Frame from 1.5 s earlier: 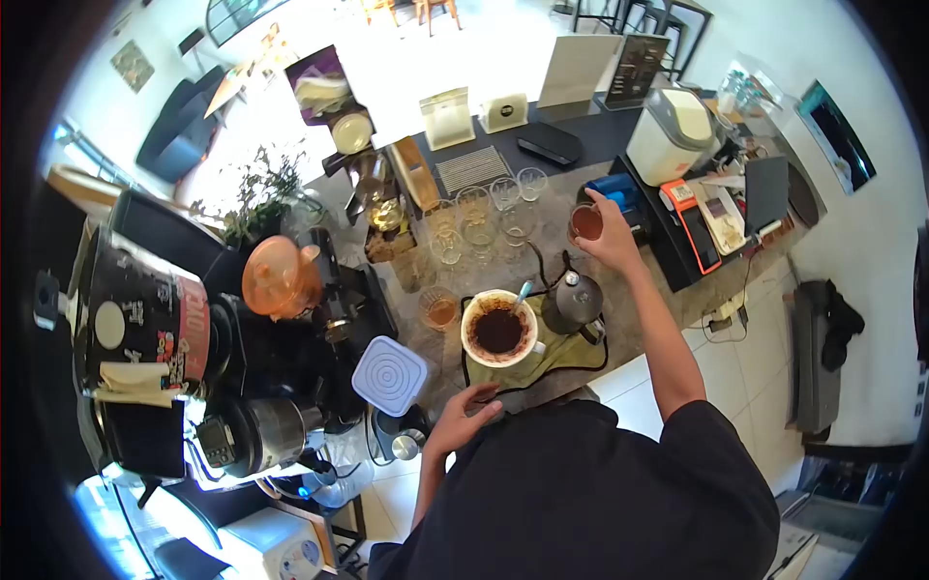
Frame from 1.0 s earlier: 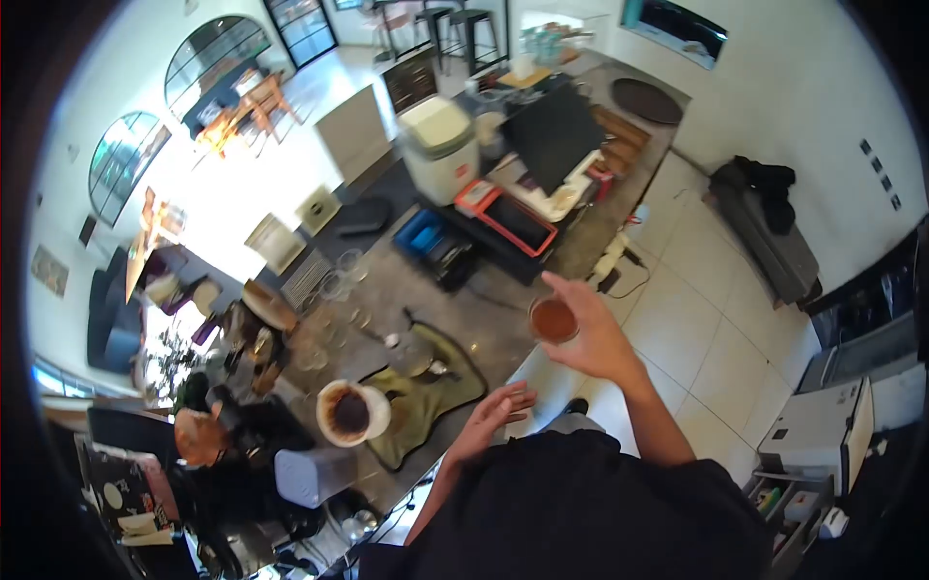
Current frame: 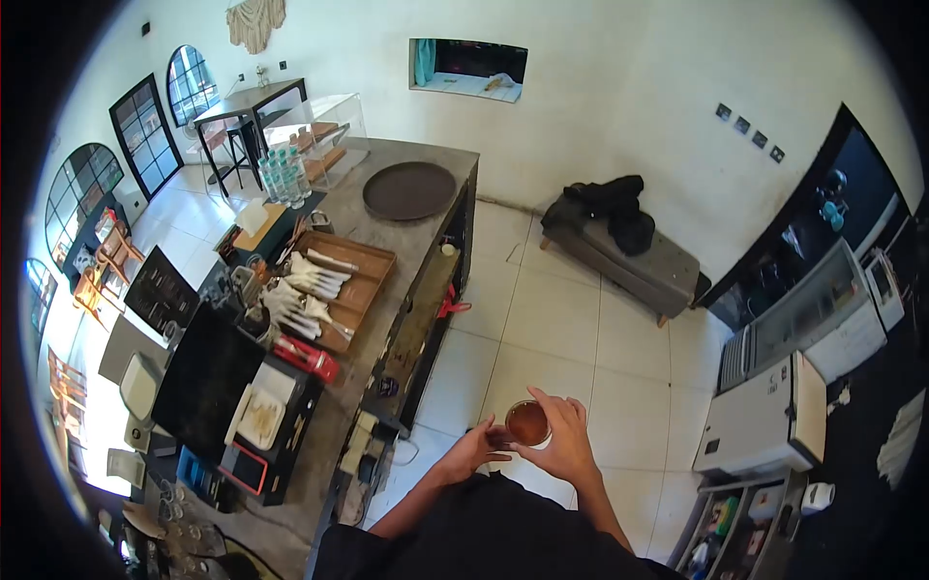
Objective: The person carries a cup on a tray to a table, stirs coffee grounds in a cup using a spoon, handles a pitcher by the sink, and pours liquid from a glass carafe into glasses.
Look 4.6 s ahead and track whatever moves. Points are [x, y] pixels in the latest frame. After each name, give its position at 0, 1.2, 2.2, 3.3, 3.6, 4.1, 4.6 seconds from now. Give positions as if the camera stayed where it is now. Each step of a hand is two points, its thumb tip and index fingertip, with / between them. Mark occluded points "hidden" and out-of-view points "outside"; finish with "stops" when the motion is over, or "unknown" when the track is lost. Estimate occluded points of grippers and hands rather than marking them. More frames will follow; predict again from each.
small glass of coffee: [527, 423] [497, 173] [503, 114] [444, 77] [413, 77] [358, 76] [317, 82]
round dark serving tray: [409, 190] [412, 184] [484, 128] [428, 85] [398, 85] [346, 84] [305, 92]
left hand: [489, 415]/[513, 431] [399, 222]/[388, 236] [483, 158]/[476, 161] [433, 104]/[427, 106] [407, 102]/[398, 106] [360, 97]/[351, 102] [317, 103]/[310, 108]
right hand: [514, 446]/[531, 389] [499, 189]/[488, 158] [502, 123]/[498, 105] [446, 83]/[443, 72] [414, 80]/[409, 74] [362, 79]/[354, 74] [320, 85]/[313, 81]

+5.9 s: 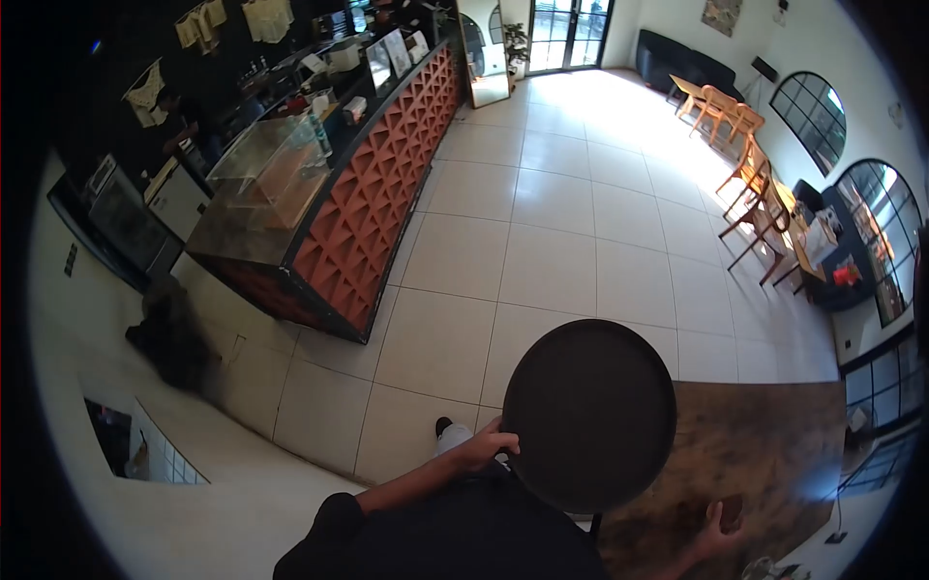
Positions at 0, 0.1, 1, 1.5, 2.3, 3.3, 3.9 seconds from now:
round dark serving tray: [589, 416] [589, 415] [464, 332] [325, 302] [188, 310] [286, 210] [250, 199]
left hand: [518, 443]/[528, 424] [517, 442]/[528, 424] [397, 383]/[406, 362] [293, 355]/[292, 346] [188, 358]/[200, 358] [170, 251]/[172, 259] [154, 233]/[156, 236]
right hand: [721, 505]/[742, 511] [722, 507]/[743, 515] [589, 358]/[610, 351] [381, 297]/[381, 293] [230, 299]/[234, 305] [266, 230]/[277, 231] [223, 224]/[227, 214]

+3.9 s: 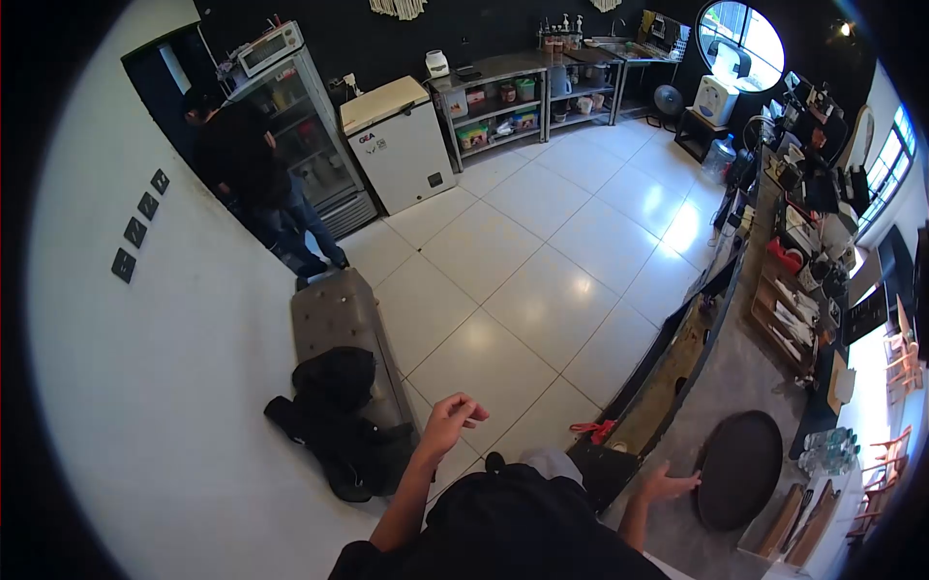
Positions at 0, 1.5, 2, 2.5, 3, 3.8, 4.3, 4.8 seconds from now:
round dark serving tray: [739, 470] hidden hidden hidden [790, 404] stops
left hand: [472, 400]/[479, 411] [694, 173]/[688, 166] [717, 132]/[708, 133] [721, 124]/[712, 127] [753, 139]/[748, 139] [802, 143]/[802, 144] [801, 158]/[803, 160] [800, 149]/[805, 151]
right hand: [670, 469]/[700, 477] [692, 161]/[681, 169] [724, 133]/[723, 136] [744, 141]/[744, 143] [768, 163]/[767, 167] [794, 154]/[797, 154] stops

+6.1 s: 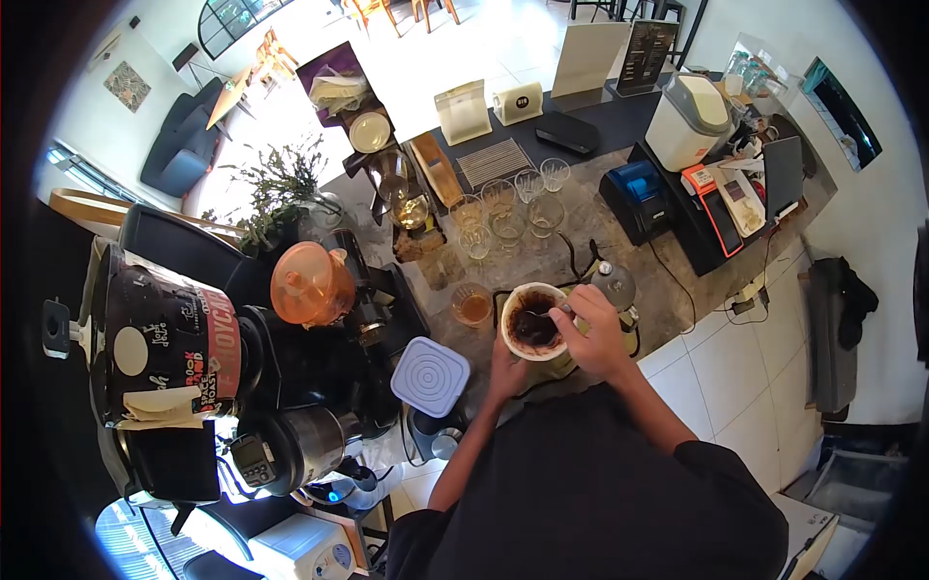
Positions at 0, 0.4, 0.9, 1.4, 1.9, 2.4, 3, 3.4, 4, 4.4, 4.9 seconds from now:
left hand: [531, 344]/[527, 321] [536, 340]/[530, 315] [528, 348]/[523, 332] [531, 349]/[529, 332] [540, 350]/[528, 324] [554, 348]/[534, 315] [556, 345]/[538, 316] [555, 347]/[532, 313] [559, 342]/[530, 321] [560, 345]/[537, 326] [551, 348]/[532, 325]
right hand: [557, 310]/[565, 310] [535, 327]/[544, 321] [560, 322]/[567, 314] [563, 325]/[569, 315] [563, 329]/[568, 322] [560, 328]/[565, 322] [560, 326]/[565, 318] [567, 326]/[571, 316] [575, 329]/[573, 319] [573, 324]/[571, 313] [574, 332]/[575, 322]

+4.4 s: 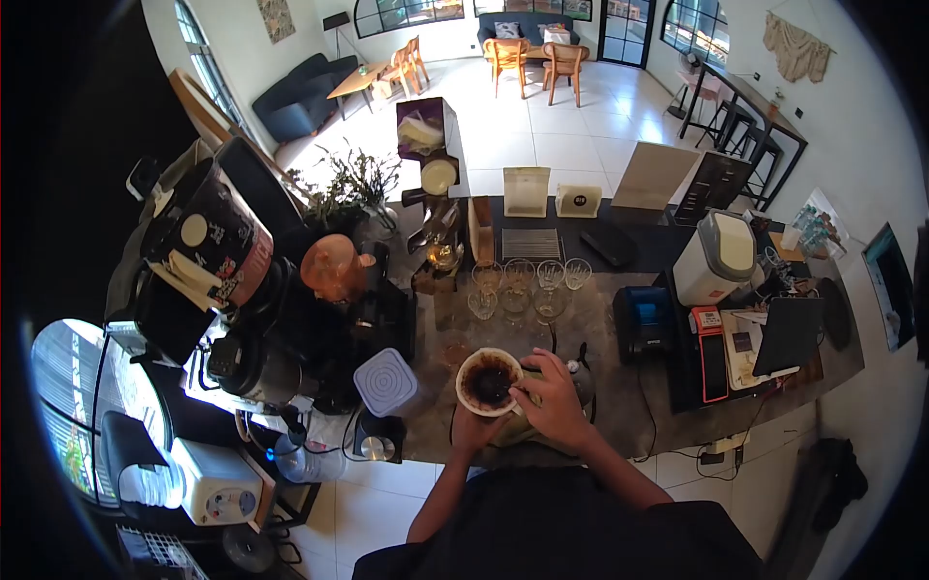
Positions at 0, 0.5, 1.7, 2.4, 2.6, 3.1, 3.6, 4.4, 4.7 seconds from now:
metal spoon: [509, 389] [511, 395] hidden hidden hidden hidden [525, 410] [515, 410] [517, 410]
left hand: [512, 418]/[500, 393] [505, 418]/[497, 391] [517, 457]/[530, 422] [507, 432]/[508, 414] [513, 456]/[522, 439] [500, 434]/[496, 416] [512, 435]/[507, 392] stops
right hand: [515, 396]/[518, 386] [514, 403]/[519, 395] [507, 418]/[517, 416] [520, 419]/[530, 416] [518, 415]/[527, 414] [513, 418]/[524, 419] [526, 416]/[533, 419] [522, 419]/[527, 420] [518, 415]/[525, 415]

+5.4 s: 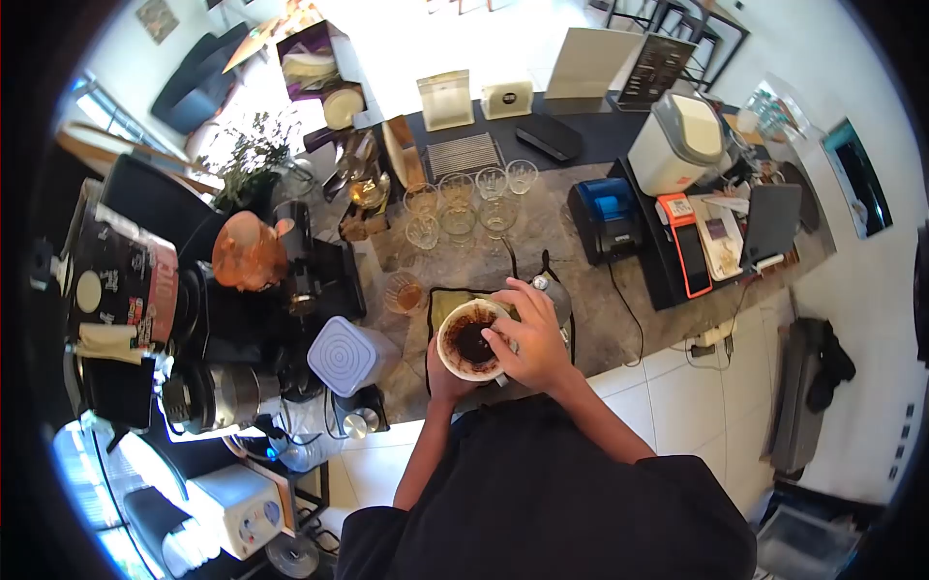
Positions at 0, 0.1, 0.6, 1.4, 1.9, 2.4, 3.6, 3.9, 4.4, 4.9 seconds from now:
metal spoon: [485, 338] [485, 336] [488, 327] [461, 329] [454, 338] [456, 342] [454, 345] [460, 342] [482, 336] [500, 330]
right hand: [489, 335]/[497, 331] [493, 337]/[500, 332] [495, 325]/[502, 319] [465, 325]/[471, 317] [464, 338]/[463, 327] [468, 344]/[464, 333] [467, 350]/[465, 340] [473, 342]/[470, 334] [491, 331]/[490, 323] [517, 317]/[520, 317]

